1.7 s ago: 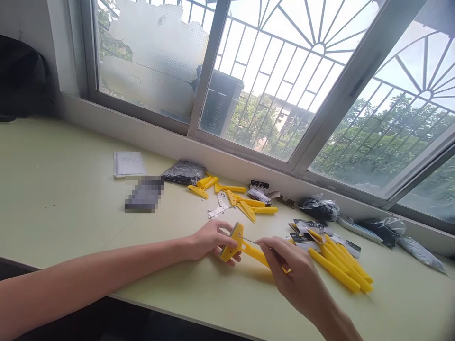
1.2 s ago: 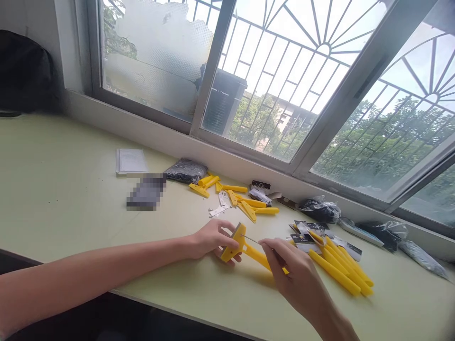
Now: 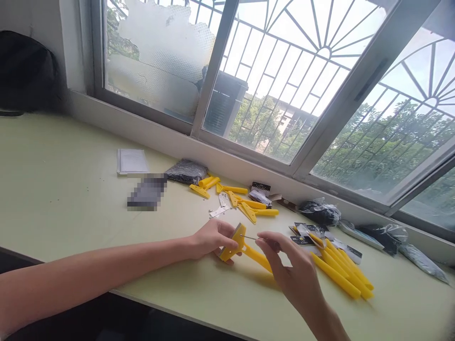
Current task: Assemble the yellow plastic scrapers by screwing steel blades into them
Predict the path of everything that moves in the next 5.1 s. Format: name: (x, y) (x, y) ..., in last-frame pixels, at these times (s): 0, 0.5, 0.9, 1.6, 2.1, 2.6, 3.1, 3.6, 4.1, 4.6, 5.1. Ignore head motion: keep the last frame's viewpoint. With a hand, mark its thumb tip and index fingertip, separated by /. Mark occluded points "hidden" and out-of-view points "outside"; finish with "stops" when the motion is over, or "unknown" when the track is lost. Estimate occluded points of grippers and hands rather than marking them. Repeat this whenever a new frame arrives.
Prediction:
yellow plastic scraper: (248, 250) (241, 237) stops
small thin screwdriver: (260, 240) (249, 219) stops
left hand: (243, 248)/(244, 242) (239, 236)/(235, 233) (240, 238)/(236, 235) (239, 238)/(236, 236) (238, 239)/(237, 236) (238, 239)/(237, 236) (239, 239)/(237, 235) (241, 238)/(234, 232) (241, 238)/(234, 231) stops
right hand: (261, 242)/(256, 239) (255, 215)/(246, 210) (256, 215)/(249, 211) (252, 217)/(256, 217) (255, 216)/(251, 211) (252, 219)/(252, 220) (250, 220)/(251, 218) (252, 221)/(255, 218) (249, 226)/(249, 219) (250, 221)/(254, 226) (255, 225)/(245, 215)

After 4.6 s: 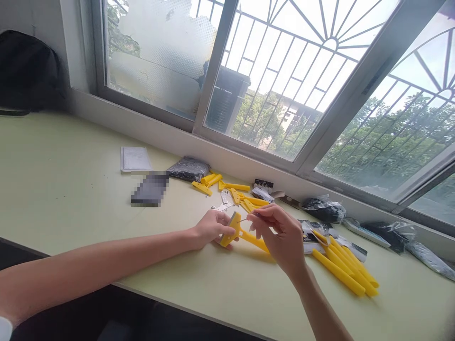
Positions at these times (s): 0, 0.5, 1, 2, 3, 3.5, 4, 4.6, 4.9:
small thin screwdriver: (252, 218) (252, 217) (253, 219) (246, 228) (234, 178) (252, 212) stops
left hand: (245, 233)/(236, 227) (243, 231)/(235, 225) (241, 232)/(232, 224) (243, 233)/(232, 226) (235, 235)/(234, 231) (240, 235)/(234, 225) stops
right hand: (253, 217)/(257, 222) (258, 221)/(248, 211) (255, 220)/(256, 221) (243, 219)/(244, 228) (231, 170)/(234, 165) (259, 209)/(259, 195) (257, 212)/(256, 197) (252, 209)/(252, 208) (243, 207)/(253, 212)

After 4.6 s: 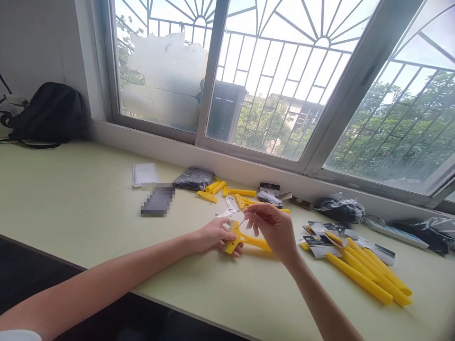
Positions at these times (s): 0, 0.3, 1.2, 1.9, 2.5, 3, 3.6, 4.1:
right hand: (249, 213)/(249, 212) (240, 211)/(251, 215) (245, 211)/(244, 212) (244, 209)/(248, 212) (244, 207)/(261, 220) (245, 207)/(261, 224) (254, 207)/(265, 215) (252, 214)/(247, 208)

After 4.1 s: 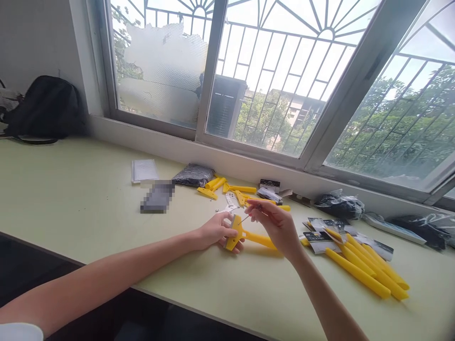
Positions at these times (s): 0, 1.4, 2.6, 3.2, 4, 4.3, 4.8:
yellow plastic scraper: (247, 235) (247, 235) (242, 234) (245, 233) (251, 245) stops
small thin screwdriver: (252, 213) (251, 218) (245, 207) (250, 204) (261, 234) (258, 232) (256, 235)
left hand: (245, 234)/(234, 222) (247, 234)/(235, 223) (232, 237)/(234, 230) (238, 235)/(234, 222) (230, 243)/(226, 241) (226, 241)/(228, 242) (229, 239)/(234, 242)
right hand: (252, 210)/(247, 204) (245, 211)/(266, 226) (246, 206)/(247, 210) (251, 205)/(251, 207) (267, 232)/(266, 233) (263, 230)/(261, 233) (261, 232)/(261, 235)

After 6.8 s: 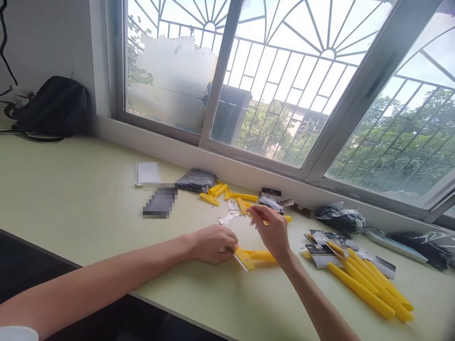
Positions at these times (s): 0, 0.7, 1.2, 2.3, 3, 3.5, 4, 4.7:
yellow plastic scraper: (254, 256) (242, 229) (240, 228) (242, 229) (242, 229) (242, 230) (241, 227) (238, 227)
small thin screwdriver: (250, 211) (261, 223) (254, 231) (253, 235) (253, 237) (252, 237) (242, 222) (244, 225)
left hand: (228, 254)/(234, 257) (230, 230)/(227, 233) (231, 227)/(229, 232) (231, 228)/(229, 232) (231, 230)/(228, 233) (231, 234)/(227, 234) stops
right hand: (251, 210)/(249, 212) (265, 224)/(264, 224) (257, 230)/(256, 231) (256, 237)/(253, 236) (259, 241)/(254, 240) (256, 240)/(252, 240) (238, 214)/(239, 219) (244, 220)/(245, 217)

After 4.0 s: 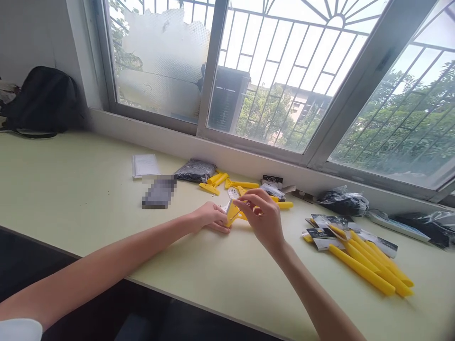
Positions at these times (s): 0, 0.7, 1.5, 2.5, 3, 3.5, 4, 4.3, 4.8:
right hand: (236, 201)/(238, 206) (242, 207)/(244, 204) (247, 207)/(245, 201) (244, 211)/(250, 211) (246, 211)/(243, 203) (242, 211)/(242, 202) (239, 211)/(256, 218) (247, 211)/(240, 201) (245, 206)/(244, 207)

